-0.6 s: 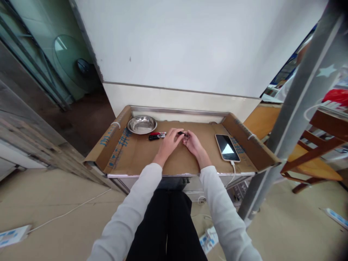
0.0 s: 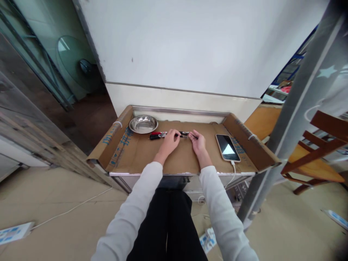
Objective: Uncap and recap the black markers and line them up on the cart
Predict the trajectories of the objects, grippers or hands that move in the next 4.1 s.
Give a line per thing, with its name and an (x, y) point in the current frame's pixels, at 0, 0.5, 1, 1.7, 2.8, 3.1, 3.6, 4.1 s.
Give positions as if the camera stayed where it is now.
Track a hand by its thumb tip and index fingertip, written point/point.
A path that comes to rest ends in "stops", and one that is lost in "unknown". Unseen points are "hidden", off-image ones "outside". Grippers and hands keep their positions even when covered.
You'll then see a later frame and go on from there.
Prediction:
left hand: (178, 136)/(180, 136) (176, 140)/(182, 135) (183, 138)/(184, 133) (177, 139)/(180, 136) (176, 139)/(180, 139) (175, 138)/(178, 138) (169, 137)/(171, 136) (166, 140)/(168, 137)
right hand: (194, 132)/(194, 131) (184, 133)/(186, 128) (182, 134)/(184, 135) (182, 139)/(180, 133) (188, 141)/(184, 139) (188, 142)/(182, 137) (182, 142)/(180, 141) (183, 142)/(181, 140)

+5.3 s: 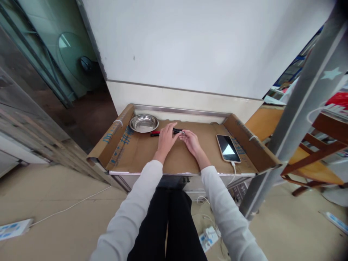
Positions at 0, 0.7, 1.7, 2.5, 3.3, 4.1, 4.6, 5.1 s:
black marker: (156, 135) (156, 135) (156, 135) (156, 135) (158, 135) (162, 134) (180, 133) (179, 133)
left hand: (180, 133)/(178, 124) (178, 132)/(177, 126) (178, 137)/(179, 134) (172, 140)/(177, 139) (166, 135)/(168, 133) (166, 135)/(166, 134) (180, 136)/(177, 130) (174, 132)/(174, 126)
right hand: (184, 131)/(183, 132) (186, 134)/(185, 130) (193, 131)/(196, 129) (185, 139)/(181, 137) (185, 137)/(184, 137) (182, 136)/(179, 137) (185, 132)/(183, 136) (185, 133)/(183, 134)

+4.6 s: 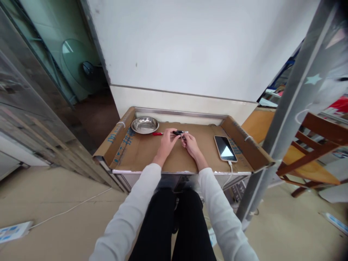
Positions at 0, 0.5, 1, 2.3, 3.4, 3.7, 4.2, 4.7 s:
red marker: (159, 133) (159, 133) (159, 133) (159, 133) (160, 133) (161, 134) (181, 139) (182, 136)
left hand: (179, 136)/(176, 131) (173, 132)/(173, 126) (174, 136)/(175, 133) (177, 142)/(178, 142) (165, 137)/(164, 133) (164, 134)/(165, 134) (184, 141)/(184, 136) (181, 137)/(181, 130)
right hand: (184, 133)/(182, 136) (184, 134)/(182, 135) (189, 134)/(189, 133) (182, 143)/(180, 141) (187, 140)/(183, 139) (188, 139)/(184, 138) (186, 136)/(184, 139) (184, 139)/(184, 138)

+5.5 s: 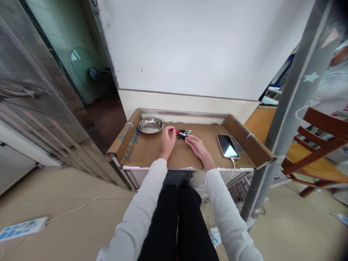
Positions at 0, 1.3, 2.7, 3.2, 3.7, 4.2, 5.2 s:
red marker: (179, 133) (183, 141) stops
left hand: (174, 131)/(174, 129) (179, 145)/(181, 144) (176, 138)/(177, 137) (170, 141)/(169, 138) (171, 141)/(169, 138) (178, 142)/(179, 140) (182, 141)/(182, 140)
right hand: (188, 139)/(188, 136) (189, 143)/(185, 142) (196, 141)/(194, 136) (196, 143)/(196, 142) (196, 144)/(196, 142) (192, 141)/(189, 141) (189, 142)/(189, 142)

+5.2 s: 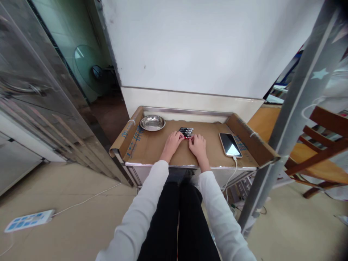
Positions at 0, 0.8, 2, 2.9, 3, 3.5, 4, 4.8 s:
red marker: (186, 138) (186, 136) (185, 138) (165, 135) stops
left hand: (184, 139)/(183, 138) (184, 138)/(185, 137) (185, 140)/(184, 139) (168, 135)/(168, 134) (168, 134)/(168, 133) (182, 140)/(182, 139) (182, 140)/(182, 140) (184, 139)/(185, 138)
right hand: (191, 140)/(191, 140) (189, 138)/(186, 138) (192, 138)/(189, 137) (193, 140)/(190, 137) (193, 140)/(191, 138) (192, 140)/(192, 139) (190, 139)/(190, 140) (188, 139)/(184, 138)

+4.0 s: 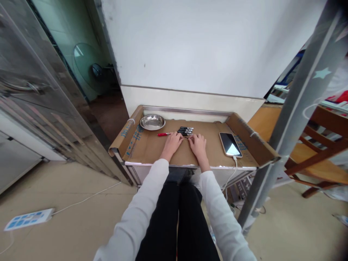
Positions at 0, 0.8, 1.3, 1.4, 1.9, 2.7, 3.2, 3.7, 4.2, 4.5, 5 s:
black marker: (186, 135) (185, 136) (186, 136) (185, 135) (186, 137) (183, 134) (170, 134) (167, 136) stops
left hand: (182, 139)/(182, 139) (184, 138)/(185, 137) (184, 137)/(185, 136) (184, 137)/(185, 131) (186, 142)/(186, 134) (184, 137)/(183, 135) (171, 136)/(170, 135) (167, 136)/(169, 133) (180, 138)/(183, 135) (181, 139)/(182, 139) (184, 140)/(184, 139)
right hand: (190, 139)/(190, 139) (188, 139)/(184, 137) (186, 139)/(184, 138) (188, 138)/(185, 137) (195, 138)/(195, 138) (194, 137)/(191, 128) (189, 140)/(190, 128) (189, 139)/(189, 137) (193, 139)/(190, 138) (194, 139)/(194, 138) (189, 139)/(187, 140)

